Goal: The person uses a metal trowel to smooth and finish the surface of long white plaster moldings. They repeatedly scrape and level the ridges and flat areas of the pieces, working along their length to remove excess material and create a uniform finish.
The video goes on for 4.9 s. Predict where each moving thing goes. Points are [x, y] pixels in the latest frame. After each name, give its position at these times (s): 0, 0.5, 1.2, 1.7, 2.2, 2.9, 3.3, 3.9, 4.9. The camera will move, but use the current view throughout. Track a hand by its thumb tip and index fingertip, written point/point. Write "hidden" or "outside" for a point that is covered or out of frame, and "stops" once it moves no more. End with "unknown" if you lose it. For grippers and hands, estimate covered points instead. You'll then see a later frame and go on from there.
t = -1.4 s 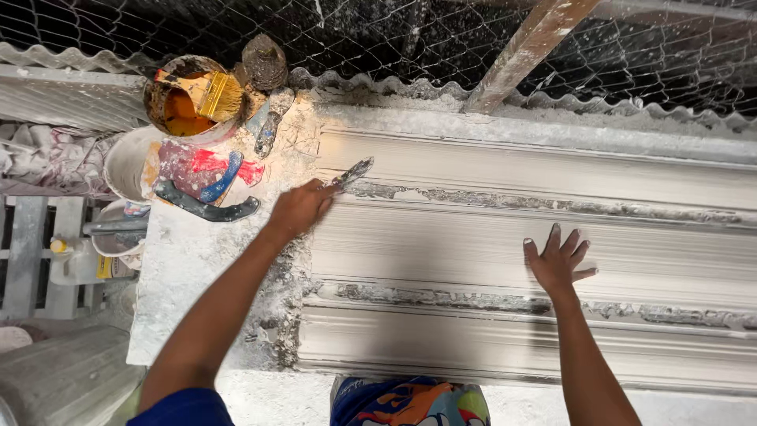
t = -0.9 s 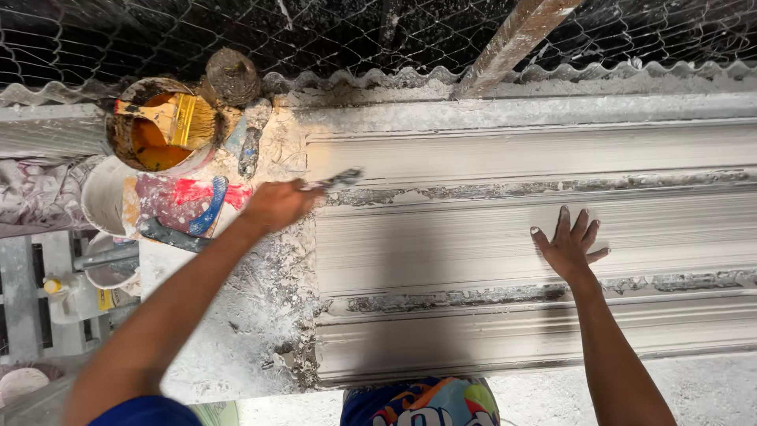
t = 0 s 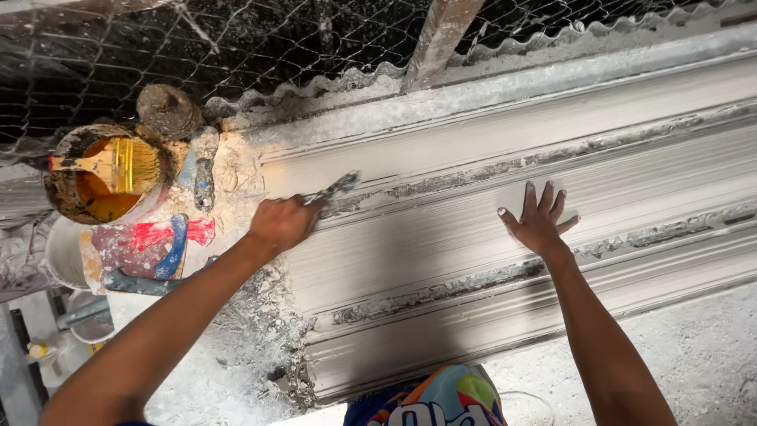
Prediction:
plaster-covered metal trowel: [336, 188] [364, 183] [421, 165] [409, 162] [435, 166] [467, 164] [519, 148] [515, 142] [635, 119]
left hand: [323, 212]/[330, 198] [363, 203]/[364, 197] [398, 190]/[402, 176] [399, 195]/[402, 174] [432, 200]/[427, 184] [469, 189]/[468, 174] [504, 175]/[508, 159] [523, 175]/[515, 148] [610, 147]/[614, 134]
right hand: [498, 213]/[531, 184] [495, 215]/[526, 186] [487, 211]/[516, 183] [517, 196]/[534, 165] [609, 149]/[630, 124] [617, 147]/[632, 125] [618, 145]/[629, 122] [639, 141]/[660, 116] [728, 122]/[742, 98]

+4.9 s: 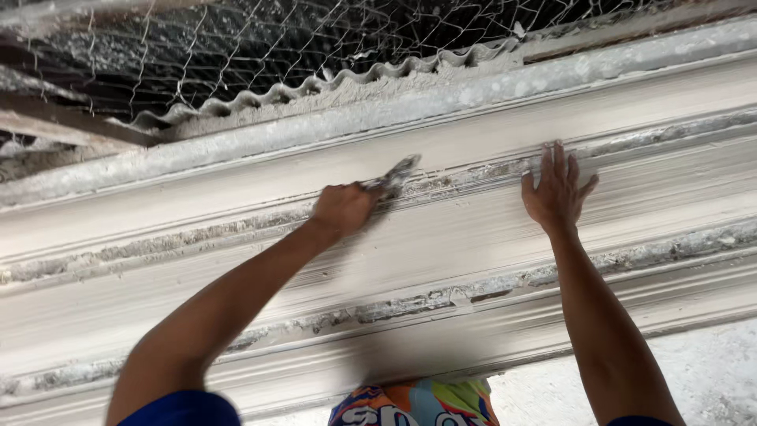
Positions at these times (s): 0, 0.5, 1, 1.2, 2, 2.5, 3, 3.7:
plaster-covered metal trowel: [396, 174] [391, 175] [416, 169] [488, 153] [532, 147] [542, 143] [567, 134] [566, 135]
left hand: [366, 204]/[377, 189] [374, 200]/[391, 185] [404, 196]/[413, 182] [458, 182]/[462, 174] [500, 174]/[506, 163] [516, 172]/[515, 164] [533, 163]/[539, 154] [553, 163]/[558, 148]
right hand: [529, 173]/[550, 146] [529, 171]/[547, 147] [526, 175]/[543, 152] [526, 175]/[547, 149] [661, 147]/[686, 127] [666, 149]/[686, 126] [655, 147]/[677, 124] outside

